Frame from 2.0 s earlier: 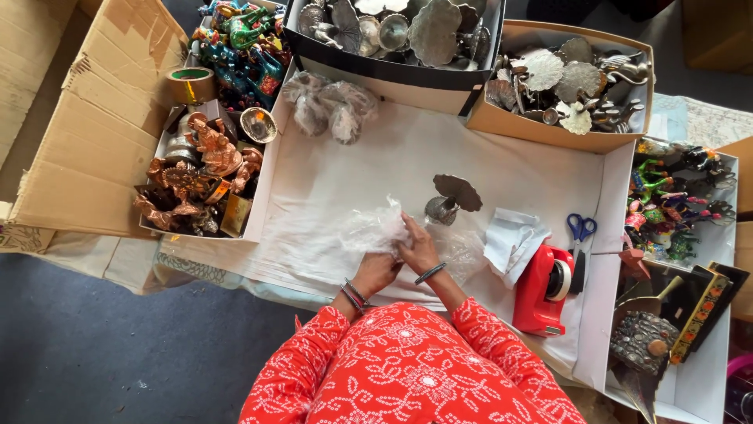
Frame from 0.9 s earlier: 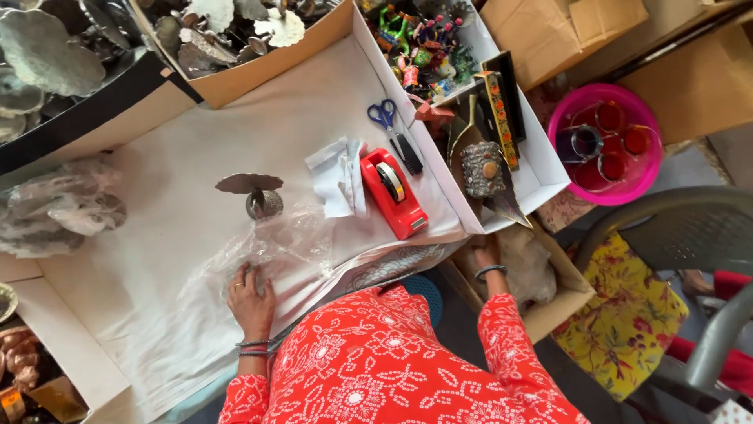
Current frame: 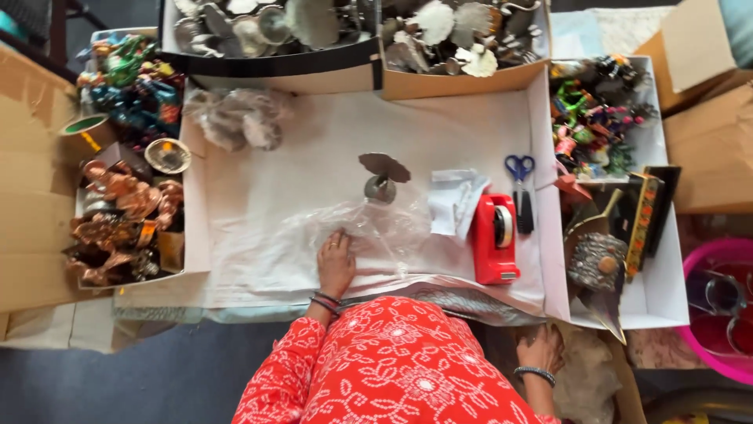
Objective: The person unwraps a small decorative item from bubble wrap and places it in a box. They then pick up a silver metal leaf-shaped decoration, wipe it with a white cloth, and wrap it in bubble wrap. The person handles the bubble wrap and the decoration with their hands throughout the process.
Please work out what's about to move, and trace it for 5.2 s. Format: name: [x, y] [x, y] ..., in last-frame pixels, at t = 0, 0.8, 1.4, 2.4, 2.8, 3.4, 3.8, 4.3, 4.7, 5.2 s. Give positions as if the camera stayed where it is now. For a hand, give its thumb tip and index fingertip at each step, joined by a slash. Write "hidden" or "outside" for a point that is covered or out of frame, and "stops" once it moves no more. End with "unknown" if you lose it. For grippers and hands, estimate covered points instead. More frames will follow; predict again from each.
clear bubble wrap sheet: [359, 236] [349, 229] [330, 228] [333, 211] [313, 213] [322, 224] [310, 235] [306, 232] [342, 223] [356, 224]
left hand: [352, 255]/[348, 235] [356, 258]/[358, 241] [351, 263]/[352, 244] [323, 225]/[321, 233] [287, 206]/[296, 206] [307, 213]/[300, 198] [355, 249]/[342, 222] [352, 276]/[349, 252] [350, 251]/[344, 252] [362, 255]/[356, 207]
right hand: [524, 337]/[541, 321] [364, 205]/[369, 189] [317, 224]/[298, 208] [347, 170]/[356, 171] [347, 184]/[347, 171] [356, 232]/[356, 215] [334, 227]/[319, 218] [345, 214]/[336, 189] [386, 246]/[380, 212] [392, 263]/[386, 220]

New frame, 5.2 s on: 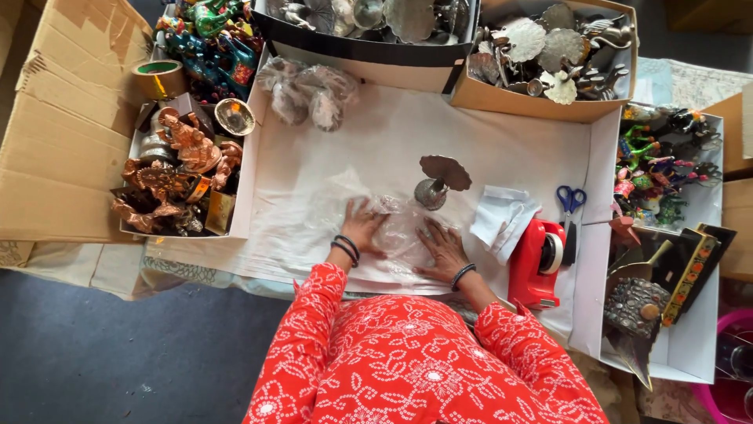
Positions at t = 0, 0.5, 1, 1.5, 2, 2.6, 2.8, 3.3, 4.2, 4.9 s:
clear bubble wrap sheet: [394, 226] [386, 228] [395, 228] [397, 226] [390, 229] [386, 229] [382, 229] [384, 219] stops
silver metal leaf-shaped decoration: [439, 181] [439, 181] [439, 181] [439, 181] [432, 182] [456, 172] [448, 193] [416, 216] [406, 217] [400, 213]
left hand: [387, 257]/[391, 209] [385, 226]/[391, 210] [390, 255]/[394, 207] [398, 222]/[394, 209] [415, 249]/[410, 208] [415, 249]/[410, 210] [416, 250]/[409, 207] [390, 200]/[392, 184] [402, 234]/[396, 203] [394, 220]/[392, 207]
right hand: [414, 272]/[417, 228] [390, 281]/[388, 250] [436, 277]/[428, 268] [434, 266]/[433, 242] [427, 212]/[437, 195] [454, 186]/[454, 185] [448, 209]/[449, 205] [409, 220]/[411, 219] [424, 244]/[449, 229] [454, 215]/[451, 219]

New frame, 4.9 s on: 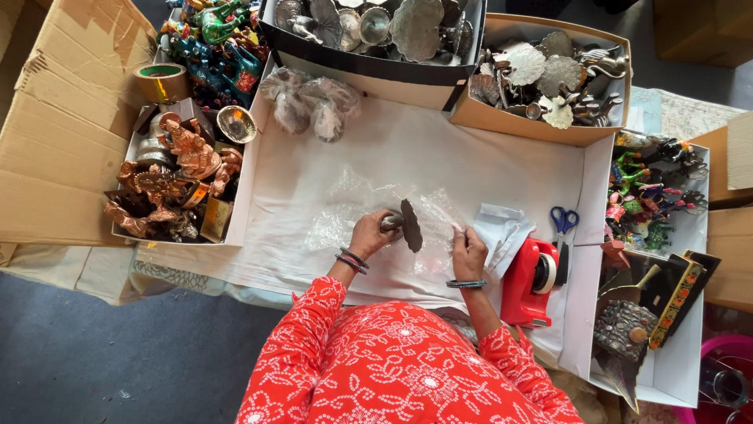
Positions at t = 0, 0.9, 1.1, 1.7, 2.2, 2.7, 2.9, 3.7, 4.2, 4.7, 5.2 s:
clear bubble wrap sheet: [388, 224] [375, 217] [372, 220] [368, 218] [371, 220] [376, 214] [392, 209] [397, 207] [401, 206] stops
left hand: [397, 231]/[395, 217] [383, 226]/[386, 208] [408, 244]/[410, 236] [408, 253]/[406, 228] [342, 206]/[326, 189] [349, 197]/[341, 202] [384, 211]/[377, 219] [396, 228]/[390, 231] [393, 230]/[399, 215] [399, 233]/[405, 220] [403, 230]/[406, 218]
right hand: [458, 228]/[454, 232] [405, 241]/[411, 222] [412, 242]/[410, 227] [410, 234]/[404, 205] [408, 231]/[408, 208] stops

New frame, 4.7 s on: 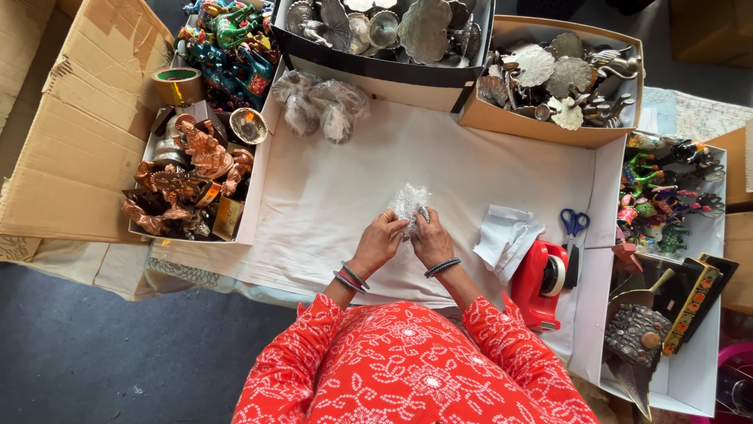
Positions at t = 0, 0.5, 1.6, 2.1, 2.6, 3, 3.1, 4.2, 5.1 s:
clear bubble wrap sheet: [411, 208] [408, 206] [402, 216] [406, 213] [404, 216] [404, 214] [403, 215] [410, 225] [404, 228]
left hand: [404, 235]/[410, 222] [409, 232]/[411, 220] [418, 252]/[418, 234] [405, 246]/[409, 238] [409, 247]/[406, 257] [393, 252]/[393, 253] [384, 237]/[383, 240] [396, 219]/[405, 216] [408, 214]/[415, 206]

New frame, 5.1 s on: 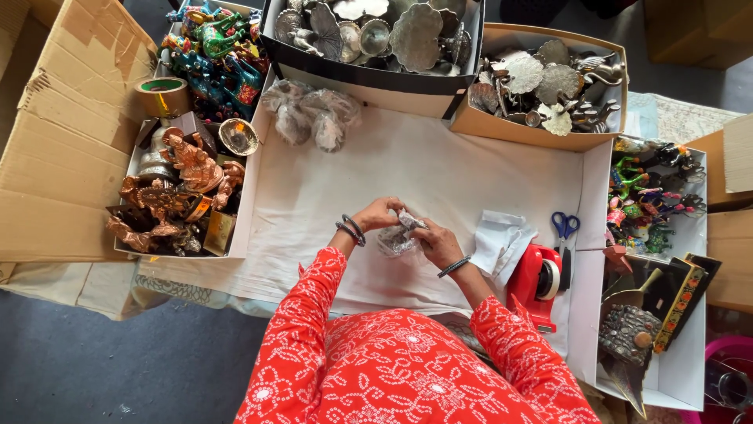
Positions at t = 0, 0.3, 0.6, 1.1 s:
left hand: [403, 221]/[410, 213] [401, 222]/[409, 206] [388, 227]/[389, 227] [395, 213]/[396, 191]

